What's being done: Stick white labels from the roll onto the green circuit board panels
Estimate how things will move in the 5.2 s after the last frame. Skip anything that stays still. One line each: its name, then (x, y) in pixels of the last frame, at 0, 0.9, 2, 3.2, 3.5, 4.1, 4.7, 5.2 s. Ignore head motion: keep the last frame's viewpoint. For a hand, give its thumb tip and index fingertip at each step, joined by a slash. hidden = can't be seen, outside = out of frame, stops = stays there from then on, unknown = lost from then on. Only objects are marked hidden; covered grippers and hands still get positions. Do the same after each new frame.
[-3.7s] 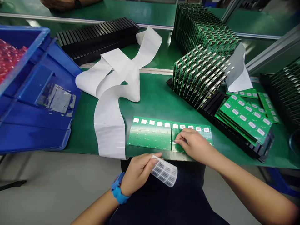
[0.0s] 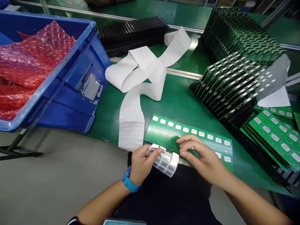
white barcode label sheet: (165, 161) (156, 160) (156, 161) (155, 161) (153, 160) (154, 150) (176, 156) (163, 155)
green circuit board panel: (168, 133) (168, 133) (168, 133) (168, 133) (165, 130) (235, 147) (273, 129) (273, 129)
left hand: (159, 149)/(158, 155) (156, 150)/(157, 149) (148, 147)/(153, 151) (148, 149)/(150, 156) (142, 150)/(149, 151) (144, 144)/(142, 137) (172, 147)/(173, 144) (159, 143)/(159, 147)
right hand: (181, 153)/(179, 153) (176, 141)/(173, 136) (156, 133)/(159, 138) (153, 130)/(148, 131) (164, 149)/(168, 136) (237, 165)/(244, 151) (193, 154)/(190, 145) (171, 148)/(168, 144)

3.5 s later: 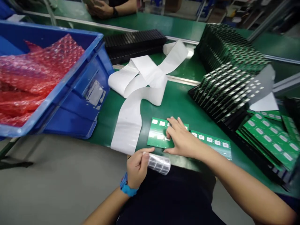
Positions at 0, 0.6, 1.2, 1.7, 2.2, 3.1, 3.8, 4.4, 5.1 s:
white barcode label sheet: (157, 164) (157, 154) (181, 159) (168, 158) (162, 160) (162, 156) (164, 158) stops
green circuit board panel: (168, 134) (236, 149) (277, 136) stops
left hand: (147, 154)/(153, 155) (148, 148)/(146, 141) (176, 150)/(176, 148) (163, 147)/(163, 150) (160, 148)/(162, 146) (155, 145)/(159, 147) (157, 146)/(157, 157) (157, 145)/(157, 156) (155, 145)/(156, 154)
right hand: (167, 153)/(172, 140) (237, 167)/(243, 153) (196, 156)/(194, 147) (175, 151)/(173, 147) (155, 121)/(158, 124) (162, 124)/(158, 119) (170, 123)/(172, 126) (177, 124)/(174, 119) (168, 152)/(170, 149)

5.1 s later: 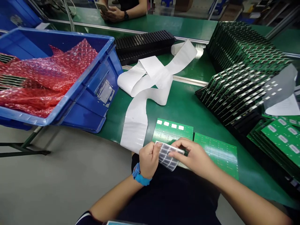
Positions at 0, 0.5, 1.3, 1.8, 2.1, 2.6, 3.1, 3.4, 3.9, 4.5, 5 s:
white barcode label sheet: (168, 156) (172, 157) (178, 166) (189, 178) (196, 166) (203, 182) (201, 181) (202, 180) (205, 170) (203, 166) (208, 183)
left hand: (158, 143)/(159, 153) (167, 145)/(169, 148) (179, 153)/(180, 152) (201, 170)/(196, 169) (192, 153)/(193, 160) (200, 162)/(200, 166) (202, 165)/(201, 168) (202, 164)/(199, 169) (196, 151)/(190, 164) (198, 153)/(199, 158) (210, 170)/(208, 174)
right hand: (171, 150)/(173, 148) (176, 153)/(173, 143) (192, 129)/(192, 127) (201, 136)/(197, 131) (205, 141)/(201, 137) (212, 140)/(213, 146) (214, 140)/(213, 135) (221, 144)/(214, 133) (218, 156)/(218, 149) (210, 163)/(207, 151) (231, 146)/(230, 150)

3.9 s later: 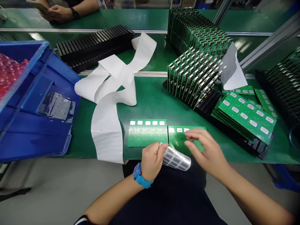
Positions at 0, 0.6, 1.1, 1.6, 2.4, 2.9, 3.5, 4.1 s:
white barcode label sheet: (176, 159) (174, 156) (181, 171) (179, 169) (181, 163) (184, 167) (181, 169) (180, 170)
left hand: (165, 144)/(164, 158) (168, 145)/(170, 150) (181, 158)/(181, 161) (180, 157)/(181, 159) (177, 150)/(177, 157) (178, 149)/(173, 161) (181, 153)/(182, 153) (181, 153)/(179, 158)
right hand: (185, 143)/(184, 136) (179, 152)/(175, 141) (197, 128)/(199, 132) (201, 127)/(201, 124) (205, 133)/(199, 124) (181, 152)/(183, 155) (207, 143)/(212, 149) (202, 145)/(197, 141)

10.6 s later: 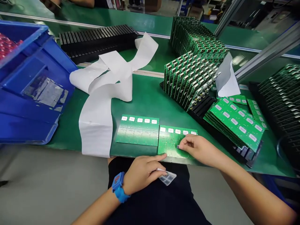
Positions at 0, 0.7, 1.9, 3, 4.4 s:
white barcode label sheet: (167, 177) (166, 173) (157, 167) (144, 165) (133, 163)
left hand: (165, 174)/(164, 172) (163, 171)/(164, 169) (150, 157)/(148, 166) (136, 159)/(137, 148) (127, 153)/(131, 155)
right hand: (179, 145)/(182, 149) (179, 142)/(175, 138) (153, 156)/(153, 160) (157, 136)/(152, 131) (142, 139)/(146, 144)

